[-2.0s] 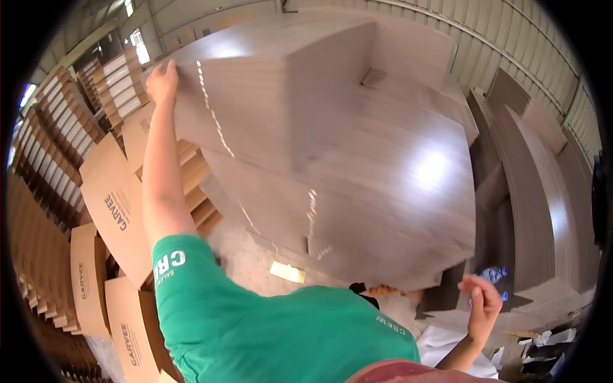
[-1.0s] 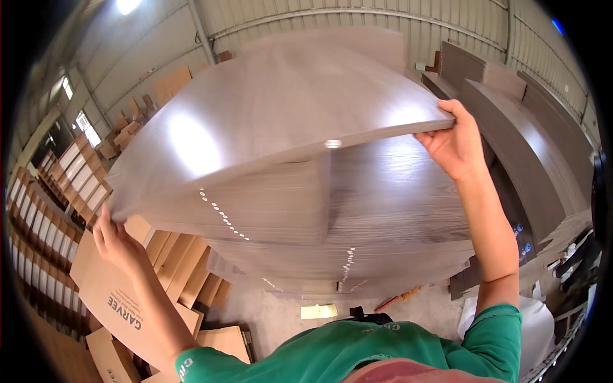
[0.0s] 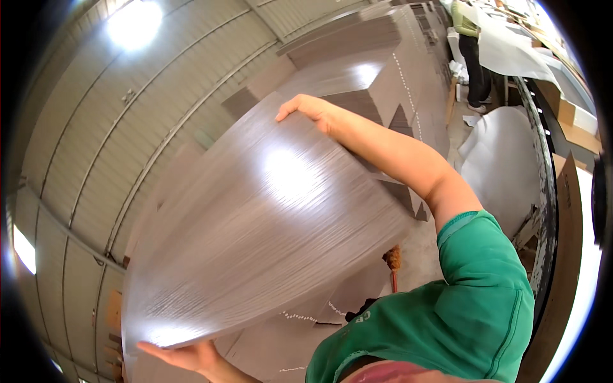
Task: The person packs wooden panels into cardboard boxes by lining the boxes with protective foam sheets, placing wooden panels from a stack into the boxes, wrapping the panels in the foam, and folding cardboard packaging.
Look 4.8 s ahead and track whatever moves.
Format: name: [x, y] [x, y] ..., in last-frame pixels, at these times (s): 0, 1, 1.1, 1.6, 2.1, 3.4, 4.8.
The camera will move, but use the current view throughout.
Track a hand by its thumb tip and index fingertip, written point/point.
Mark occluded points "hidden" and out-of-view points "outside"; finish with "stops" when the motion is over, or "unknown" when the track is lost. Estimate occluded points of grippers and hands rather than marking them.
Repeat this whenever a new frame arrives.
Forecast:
gray-brown wooden panel: [259, 225] [421, 120] [442, 103] [554, 152] hidden hidden hidden
translucent white foam sheet: hidden hidden hidden hidden hidden [527, 148] [475, 171]
left hand: [145, 343]/[150, 312] [188, 251]/[199, 234] [218, 197]/[230, 177] [467, 78]/[482, 74] [578, 168]/[579, 169] [565, 210]/[568, 208] [469, 193]/[474, 190]
right hand: [279, 116]/[275, 118] [509, 58]/[502, 65] [534, 73]/[535, 87] unknown

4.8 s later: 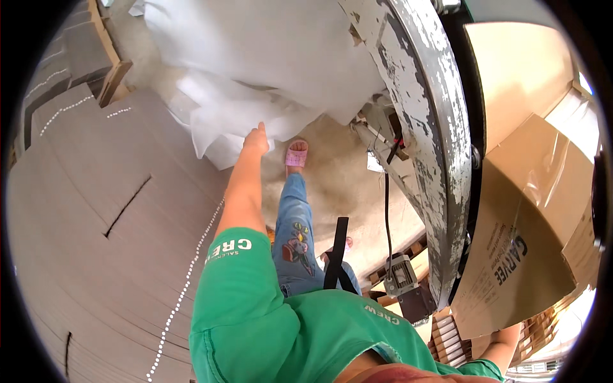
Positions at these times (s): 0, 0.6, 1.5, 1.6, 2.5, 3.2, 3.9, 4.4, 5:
translucent white foam sheet: [239, 115] [326, 264] [344, 344] [361, 336] outside [537, 371] [554, 249] [518, 242] [539, 211]
left hand: [262, 143]/[262, 122] [347, 293]/[361, 286] [355, 248]/[287, 189] [380, 219]/[348, 160] unknown
right hand: [489, 147]/[498, 123] [567, 292]/[582, 279] [397, 319]/[395, 313] [393, 335]/[391, 331] outside [534, 278]/[536, 285] [514, 257]/[518, 265] [510, 260]/[516, 260] [501, 260]/[510, 256]

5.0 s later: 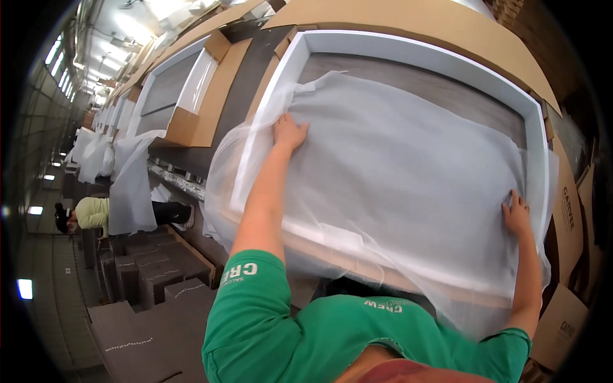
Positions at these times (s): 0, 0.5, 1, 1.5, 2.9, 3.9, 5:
gray-brown wooden panel: hidden hidden outside outside outside outside [373, 153]
translucent white foam sheet: [383, 182] [224, 376] stops
left hand: [306, 125]/[285, 113] [332, 215]/[328, 190] [257, 353]/[246, 347] outside outside outside [178, 233]/[181, 214]
right hand: [505, 208]/[512, 190] [487, 190]/[488, 172] [350, 227]/[335, 211] [177, 382]/[173, 378] outside [194, 330]/[213, 296] [564, 173]/[558, 170]

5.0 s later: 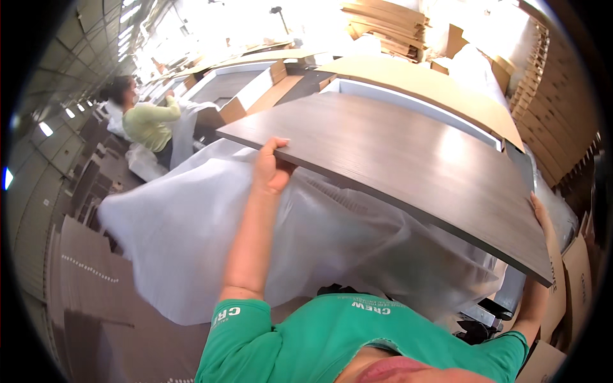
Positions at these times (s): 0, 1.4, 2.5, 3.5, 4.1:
gray-brown wooden panel: [402, 158] [415, 144] stops
translucent white foam sheet: [297, 230] [297, 230] [305, 245] [401, 234] [401, 234]
left hand: [283, 141]/[286, 135] [337, 145]/[338, 146] [318, 290]/[313, 275] [370, 354]/[363, 348] outside
right hand: [531, 192]/[529, 198] [471, 197]/[472, 203] [487, 263]/[490, 255] outside outside

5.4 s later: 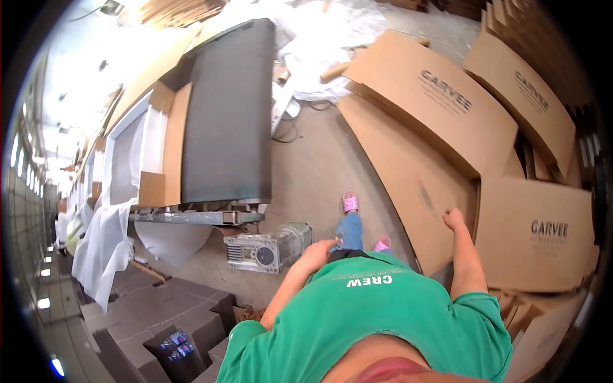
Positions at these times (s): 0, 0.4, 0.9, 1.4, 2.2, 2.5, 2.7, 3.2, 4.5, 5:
Garvee cardboard box: [436, 105] [436, 105] [429, 101] [432, 108] [399, 63] [360, 54] [322, 63] [248, 93] [216, 138] [249, 154]
left hand: [330, 253]/[337, 239] [309, 196]/[312, 184] [326, 208]/[325, 201] [339, 215]/[336, 216] [393, 113]/[377, 110] [403, 87]/[398, 76] [371, 92]/[364, 80] [283, 166]/[289, 149] [205, 209]/[184, 207] [197, 213]/[179, 214]
right hand: [444, 217]/[446, 213] [404, 188]/[407, 184] [418, 137]/[424, 127] [412, 128]/[415, 125] [431, 74]/[441, 78] [410, 40]/[414, 40] [359, 31]/[371, 28] [209, 153]/[223, 142] [291, 199]/[262, 195] [245, 182]/[219, 182]

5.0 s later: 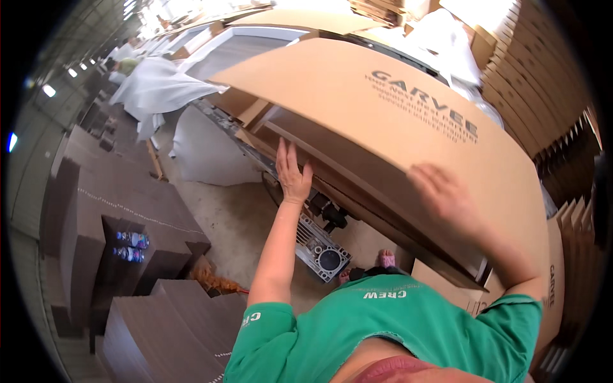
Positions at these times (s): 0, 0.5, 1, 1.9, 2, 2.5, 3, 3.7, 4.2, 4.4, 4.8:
Garvee cardboard box: [393, 163] [392, 149] [383, 149] [377, 145] [378, 144] [394, 144] [394, 146] [384, 141] [380, 132] [377, 132] [378, 147]
long white foam strip: hidden [403, 136] [403, 136] [400, 94] [406, 91] [418, 104] [418, 104] [416, 85] [411, 80] [415, 74] [415, 74]
short white foam strip: hidden [484, 143] [484, 143] [484, 143] [484, 143] [486, 161] [486, 178] [484, 119] stops
left hand: [307, 162]/[293, 144] [297, 158]/[297, 147] [291, 161]/[291, 146] [278, 157]/[279, 148] [277, 158]/[278, 149] [265, 159]/[267, 151] [263, 160]/[264, 153] [272, 159]/[273, 151] [320, 153]/[322, 142] [333, 162]/[324, 146] [328, 170]/[305, 175]

